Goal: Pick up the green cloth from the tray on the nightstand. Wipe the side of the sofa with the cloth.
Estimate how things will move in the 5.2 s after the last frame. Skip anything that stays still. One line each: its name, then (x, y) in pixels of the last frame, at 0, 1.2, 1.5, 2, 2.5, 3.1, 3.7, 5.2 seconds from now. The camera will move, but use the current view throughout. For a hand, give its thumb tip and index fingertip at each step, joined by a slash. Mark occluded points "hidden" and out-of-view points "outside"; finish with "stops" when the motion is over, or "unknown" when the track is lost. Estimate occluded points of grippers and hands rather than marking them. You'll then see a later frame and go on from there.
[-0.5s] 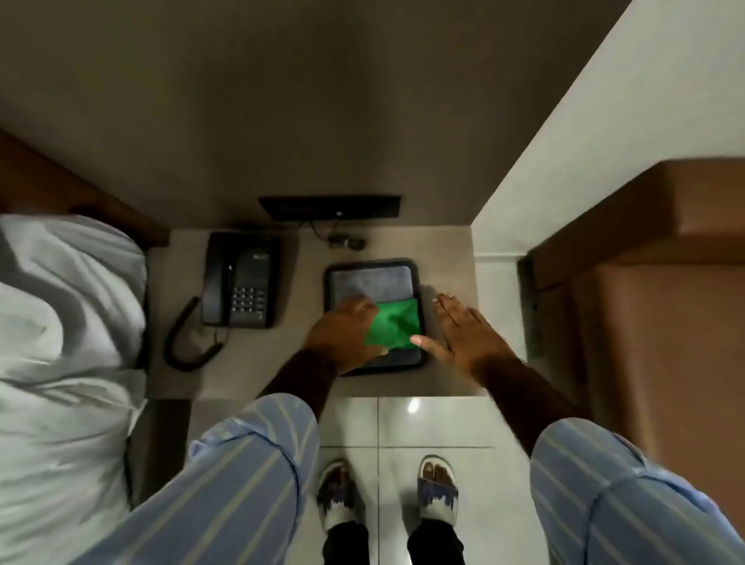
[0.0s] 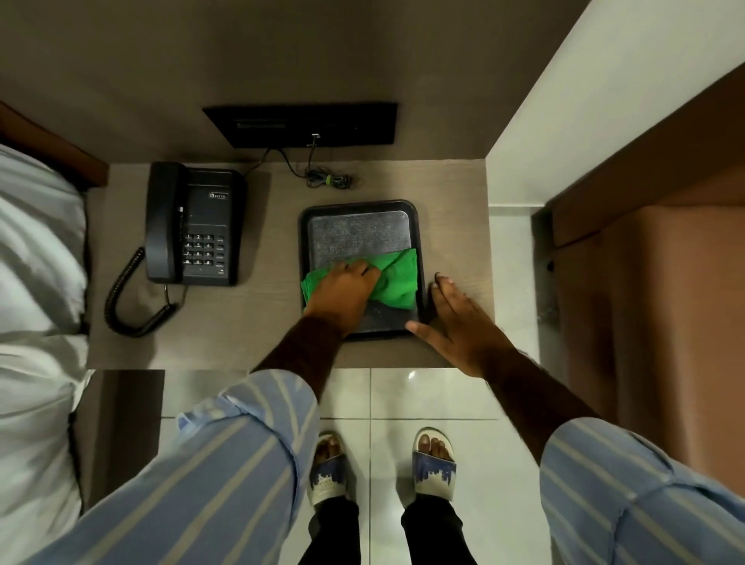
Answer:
green cloth: (370, 280) outside outside (581, 529) (584, 556) outside outside (590, 547)
left hand: (359, 301)/(369, 277) outside outside (588, 535)/(575, 520) outside/(584, 561) outside outside (597, 560)/(594, 551)
right hand: (411, 321)/(435, 285) outside outside outside stops

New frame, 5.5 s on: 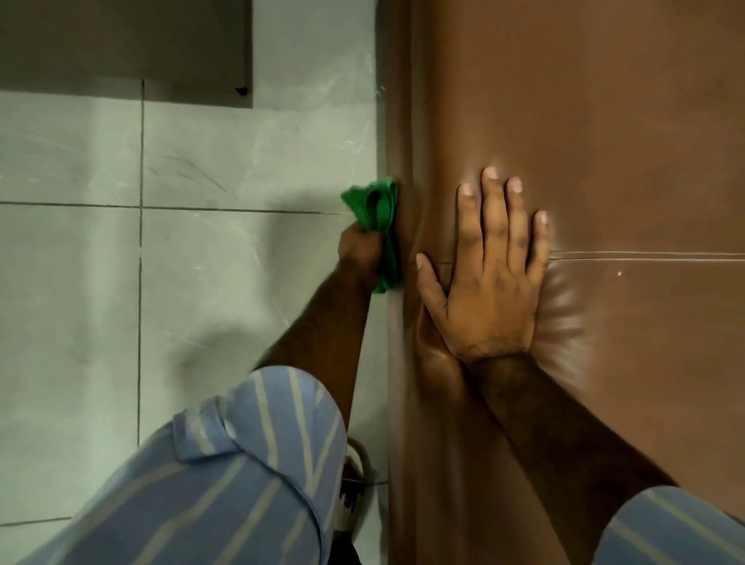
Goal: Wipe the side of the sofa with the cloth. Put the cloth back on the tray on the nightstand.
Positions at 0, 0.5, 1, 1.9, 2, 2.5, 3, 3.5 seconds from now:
green cloth: (380, 224) (378, 268) (378, 370) (312, 302) (245, 255) outside outside outside
left hand: (383, 242)/(383, 241) (374, 258)/(384, 272) (390, 375)/(388, 377) (312, 332)/(312, 328) (241, 291)/(242, 291) outside outside outside
right hand: (432, 246)/(484, 181) (432, 248)/(484, 180) (433, 249)/(486, 180) (417, 236)/(484, 179) (371, 209)/(449, 180) unknown

